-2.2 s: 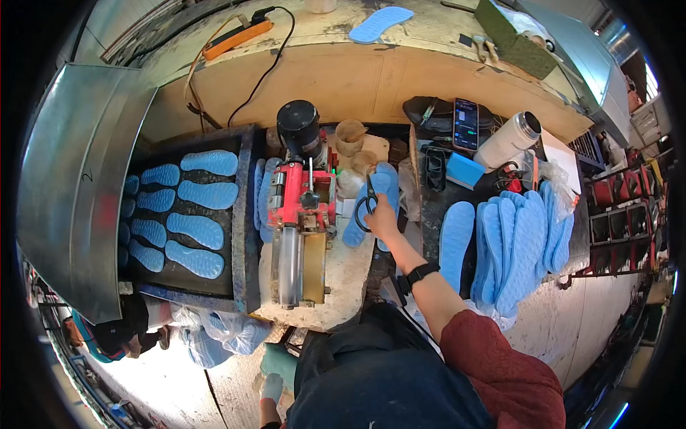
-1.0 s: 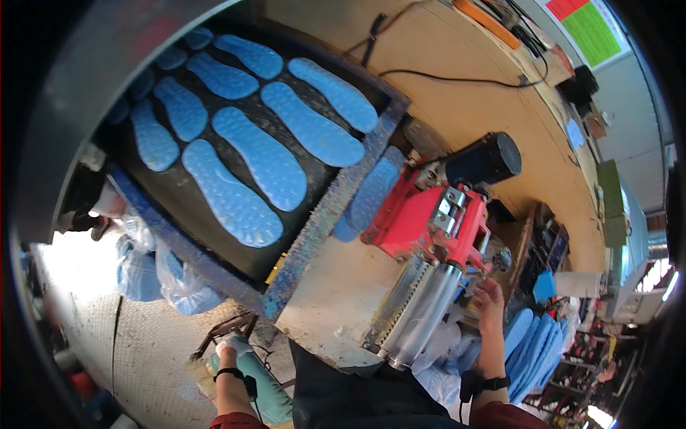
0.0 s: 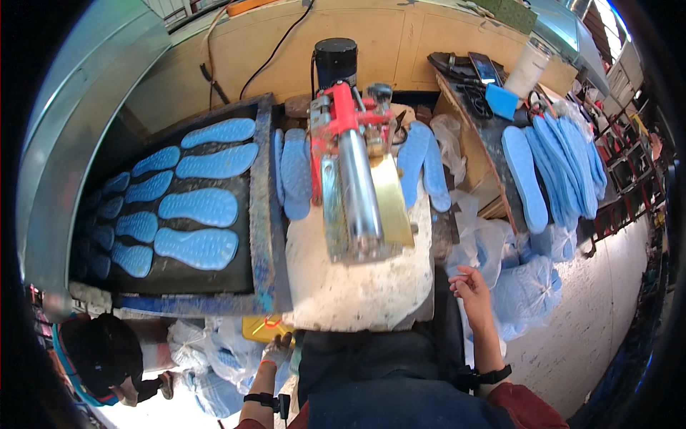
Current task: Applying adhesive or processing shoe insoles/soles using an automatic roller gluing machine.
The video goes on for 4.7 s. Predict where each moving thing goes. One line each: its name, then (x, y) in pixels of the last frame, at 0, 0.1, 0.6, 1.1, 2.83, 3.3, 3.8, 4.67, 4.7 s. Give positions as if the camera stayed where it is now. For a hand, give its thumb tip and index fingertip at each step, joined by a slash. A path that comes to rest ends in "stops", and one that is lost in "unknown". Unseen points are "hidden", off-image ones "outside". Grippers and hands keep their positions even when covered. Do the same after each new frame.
blue insole: (412, 161) (412, 161) (412, 161) (403, 182) (415, 288) (356, 299) (375, 299) stops
blue insole: (296, 172) (296, 172) (296, 172) (296, 172) (286, 177) (266, 382) (450, 282) (418, 172) (419, 171)
left hand: (288, 345)/(283, 335) (282, 349)/(276, 343) (322, 337)/(307, 297) (335, 322)/(337, 306) (275, 181)/(272, 186) (194, 378)/(205, 358) (200, 349)/(283, 308) (282, 312)/(301, 308) (283, 311)/(301, 307)
right hand: (457, 284)/(458, 269) (457, 291)/(457, 276) (424, 201)/(426, 195) (402, 184)/(406, 187) (421, 291)/(414, 287) (362, 327)/(346, 292) (449, 312)/(430, 298) (423, 170)/(438, 174) (422, 171)/(435, 175)

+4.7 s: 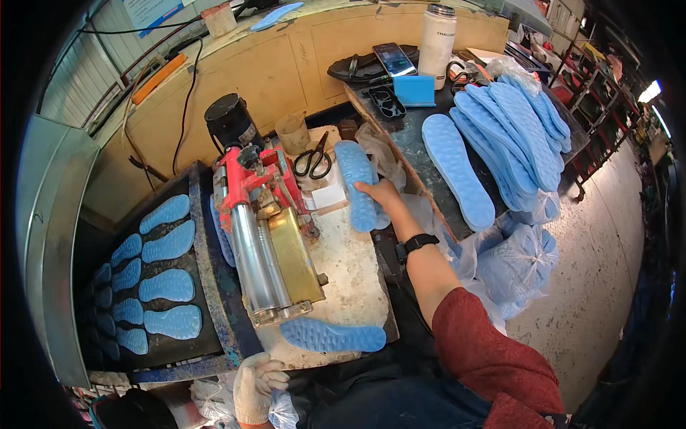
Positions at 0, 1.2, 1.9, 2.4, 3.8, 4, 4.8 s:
blue insole: (357, 184) (368, 231) (365, 240) (368, 235) (360, 243) (360, 244) (356, 237)
blue insole: (224, 231) (233, 228) (222, 216) (236, 228) (240, 259) (254, 287) (255, 303)
left hand: (243, 366)/(264, 357) (254, 248)/(240, 243) (222, 238)/(221, 243) (255, 256)/(251, 259) (251, 279)/(246, 273) (266, 311)/(257, 300) (267, 332)/(254, 321)
right hand: (357, 185)/(377, 182) (372, 238)/(383, 214) (365, 250)/(367, 226) (370, 246)/(370, 222) (360, 245)/(359, 227) (362, 249)/(357, 227) (362, 232)/(363, 218)

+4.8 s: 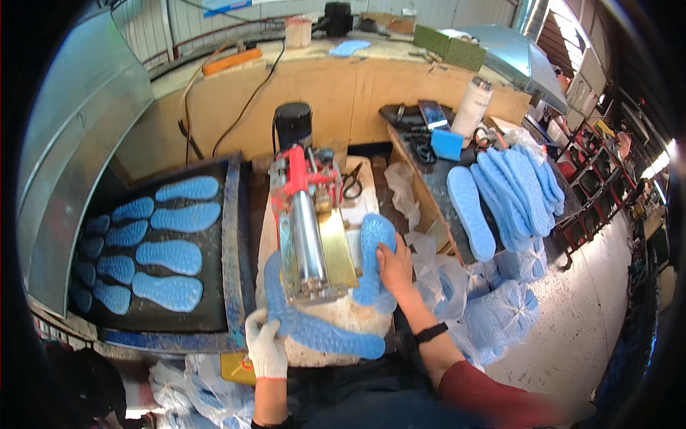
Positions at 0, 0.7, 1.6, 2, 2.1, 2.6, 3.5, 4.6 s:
blue insole: (330, 336) (316, 337) (283, 354) (283, 354) (283, 354) (283, 354) (283, 354) hidden
blue insole: (275, 292) (288, 317) (268, 335) hidden hidden hidden hidden hidden
blue insole: hidden hidden hidden hidden hidden hidden (221, 397) (201, 400)
left hand: (276, 324)/(265, 310) (285, 336)/(276, 318) (219, 401)/(219, 397) (226, 382)/(224, 374) (227, 383)/(225, 374) (206, 386)/(205, 382) (228, 406)/(228, 408) (212, 413)/(209, 410)
right hand: (379, 254)/(382, 243) (303, 313)/(306, 310) (280, 340)/(277, 340) (240, 322)/(238, 322) (239, 324)/(237, 324) (238, 327)/(237, 326) (234, 316)/(235, 299) (229, 327)/(229, 297)

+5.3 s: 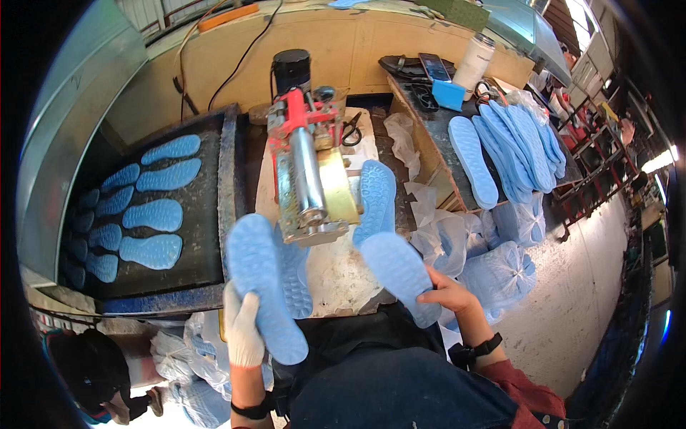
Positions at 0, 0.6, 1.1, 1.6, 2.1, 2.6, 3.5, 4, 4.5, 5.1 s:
blue insole: (401, 277) (403, 238) (398, 260) (353, 264) (337, 272) stops
blue insole: (265, 287) (289, 266) (290, 276) stops
left hand: (251, 298)/(246, 277) (286, 264)/(268, 247) (246, 239)/(245, 240) (234, 239)/(235, 236) (231, 243)/(232, 240) (226, 243)/(225, 239) (243, 237)/(243, 234) (249, 235)/(248, 232) (235, 240)/(237, 236) (237, 239)/(233, 235)
right hand: (417, 302)/(402, 269) (413, 247)/(405, 226) (403, 263)/(397, 238) (351, 266)/(349, 252) (368, 244)/(365, 244) (359, 215)/(385, 203) (584, 250)/(569, 242) unknown

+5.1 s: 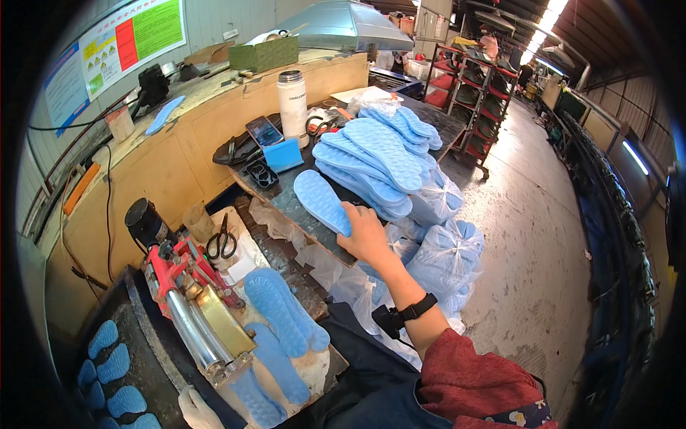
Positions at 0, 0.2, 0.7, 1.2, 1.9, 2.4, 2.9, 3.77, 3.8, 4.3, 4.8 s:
blue insole: (275, 311) (275, 311) (278, 310) (288, 308) (293, 306) (291, 305) (252, 290) (206, 337) (207, 339) (218, 389) (171, 399)
blue insole: (307, 324) (307, 324) (307, 324) (307, 324) (307, 324) (307, 324) (307, 324) (307, 324) (307, 324) (307, 324) (288, 331)
left hand: (192, 389)/(189, 386) (192, 390)/(189, 386) (191, 389)/(186, 382) (195, 390)/(192, 385) (193, 392)/(188, 386) (191, 392)/(187, 387) (187, 396)/(183, 388) (178, 365)/(166, 340) (176, 366)/(169, 342) (209, 401)/(199, 381) (151, 412)/(150, 395)
right hand: (340, 236)/(346, 203) (339, 238)/(348, 206) (301, 315)/(299, 300) (289, 311)/(291, 296) (296, 305)/(289, 293) (295, 307)/(287, 294) (283, 294)/(266, 283) (292, 318)/(286, 308) (290, 326)/(285, 319) (256, 367)/(250, 359) (284, 307)/(281, 303)

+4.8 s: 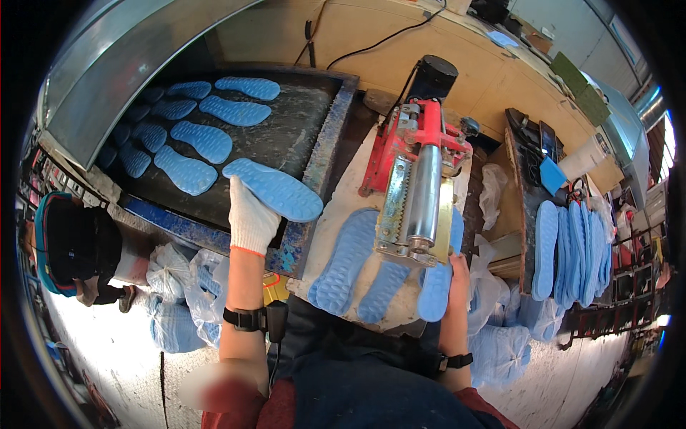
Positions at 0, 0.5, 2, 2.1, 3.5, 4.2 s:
blue insole: (441, 273) (453, 254) (394, 208) (389, 208) (285, 152) (285, 152)
blue insole: hidden hidden (437, 275) (435, 273) (469, 240) (439, 210)
left hand: (238, 174)/(260, 165) (270, 217)/(266, 193) (341, 214)/(368, 201) (339, 216)/(366, 205) (294, 189)/(296, 174) (405, 180)/(409, 137)
right hand: (450, 255)/(447, 249) (450, 258)/(458, 245) (438, 262)/(448, 246) (438, 262)/(448, 246) (462, 248)/(464, 239) (463, 240)/(470, 216)

